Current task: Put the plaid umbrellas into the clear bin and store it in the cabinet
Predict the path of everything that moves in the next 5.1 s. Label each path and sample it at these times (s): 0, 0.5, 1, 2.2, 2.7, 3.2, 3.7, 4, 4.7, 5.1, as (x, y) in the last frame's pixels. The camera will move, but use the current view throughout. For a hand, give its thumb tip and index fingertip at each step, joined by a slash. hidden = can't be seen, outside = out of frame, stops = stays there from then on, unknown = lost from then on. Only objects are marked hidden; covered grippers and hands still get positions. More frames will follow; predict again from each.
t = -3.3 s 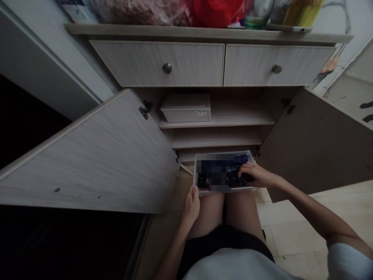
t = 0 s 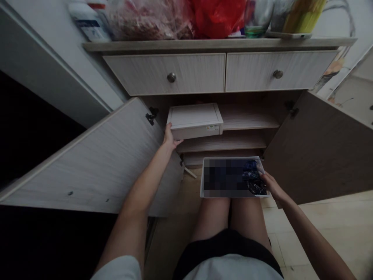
white plastic storage box housing: (195, 121) (194, 142) (197, 150) (216, 156) (224, 158) (226, 159) (227, 151) (224, 131) (222, 119) (223, 119)
clear plastic bin: (234, 177) (264, 166) (263, 156) (259, 157) (257, 156) hidden hidden hidden hidden hidden
folded dark plaid umbrellas: (235, 178) (266, 167) (263, 156) (259, 157) hidden hidden hidden hidden hidden hidden
left hand: (171, 123)/(174, 126) (166, 147)/(170, 148) (168, 157)/(173, 155) (186, 164)/(190, 162) (195, 168)/(198, 165) (196, 167)/(199, 165) (200, 160)/(201, 158) (199, 135)/(201, 135) (200, 118)/(195, 120) (219, 136)/(214, 124)
right hand: (259, 172)/(253, 170) (291, 171)/(284, 164) (289, 159)/(283, 156) (265, 152)/(261, 152) (254, 151)/(247, 154) (257, 150)/(247, 154) (255, 154)/(257, 145) (249, 129)/(250, 122) (247, 113)/(251, 106) (231, 137)/(234, 123)

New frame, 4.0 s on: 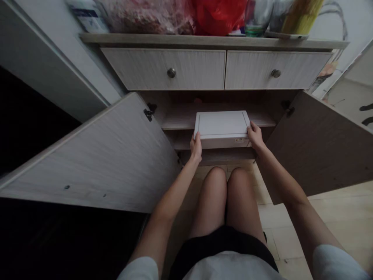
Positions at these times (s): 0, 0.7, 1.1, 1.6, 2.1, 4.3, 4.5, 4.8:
white plastic storage box housing: (223, 128) (221, 116) (222, 116) (221, 111) (219, 106) stops
light wood cabinet door: (102, 159) (102, 159) (102, 159) (102, 159) (102, 159) (103, 159) (116, 159) (153, 154)
light wood cabinet door: (316, 148) (316, 148) (316, 148) (316, 148) (316, 148) (315, 147) (305, 146) (289, 145)
left hand: (198, 132)/(199, 132) (199, 115)/(193, 117) (217, 133)/(212, 121) (217, 123)/(213, 112) (215, 116)/(211, 105) (69, 185)/(85, 171) (91, 187)/(91, 188) (139, 178)/(143, 177)
right hand: (247, 126)/(248, 120) (244, 110)/(248, 104) (229, 134)/(232, 121) (228, 122)/(232, 111) (226, 114)/(229, 104) (358, 169)/(371, 173) unknown

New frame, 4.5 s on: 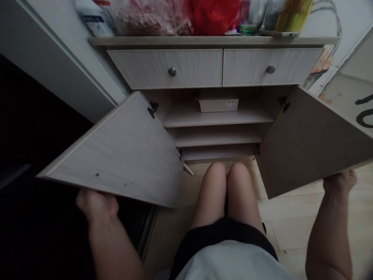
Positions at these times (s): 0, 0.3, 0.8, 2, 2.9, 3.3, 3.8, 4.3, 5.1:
light wood cabinet door: (122, 153) (156, 149) (184, 128) (184, 123) stops
light wood cabinet door: (300, 140) (285, 139) (263, 128) (254, 121) stops
left hand: (103, 175)/(103, 176) (144, 168)/(148, 169) (204, 135)/(206, 139) (217, 110)/(218, 112) (214, 138)/(213, 125) (203, 132)/(204, 120) (210, 140)/(210, 131) (217, 139)/(217, 130) (217, 113)/(218, 113)

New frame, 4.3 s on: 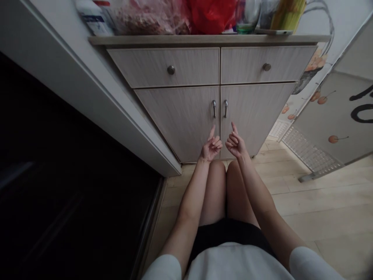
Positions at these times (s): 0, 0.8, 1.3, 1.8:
light wood cabinet door: (183, 121) (183, 121) (184, 127) (179, 129)
light wood cabinet door: (254, 118) (253, 119) (253, 123) (260, 126)
left hand: (216, 135)/(216, 126) (216, 111)/(217, 111) (214, 121)/(216, 122) (200, 137)/(202, 141)
right hand: (231, 132)/(230, 123) (222, 107)/(221, 110) (228, 115)/(225, 116) (243, 132)/(242, 134)

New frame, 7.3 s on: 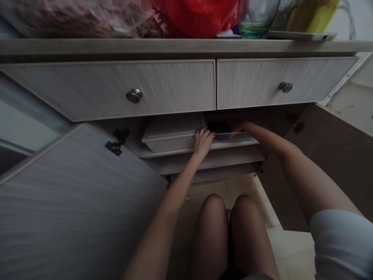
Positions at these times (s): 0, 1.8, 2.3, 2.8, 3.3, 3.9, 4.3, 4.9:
folded dark plaid umbrellas: (220, 127) (268, 127) (268, 127) (268, 127) hidden hidden hidden hidden
light wood cabinet door: (73, 210) (73, 210) (55, 225) (142, 193) (172, 163) (170, 159) (169, 163) (169, 163)
light wood cabinet door: (326, 163) (326, 163) (340, 180) (297, 176) (264, 157) (264, 154) (266, 156) (266, 156)
left hand: (214, 136)/(215, 135) (192, 172)/(193, 163) unknown

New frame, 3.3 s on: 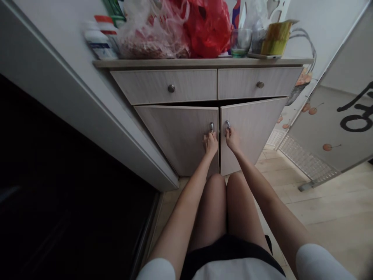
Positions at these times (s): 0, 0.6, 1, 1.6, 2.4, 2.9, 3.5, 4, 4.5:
left hand: (213, 133)/(215, 136) (215, 127)/(215, 129) (215, 126)/(215, 128) (202, 173)/(203, 178) unknown
right hand: (227, 129)/(226, 132) (223, 124)/(224, 126) (222, 123)/(223, 125) (239, 157)/(237, 162) unknown

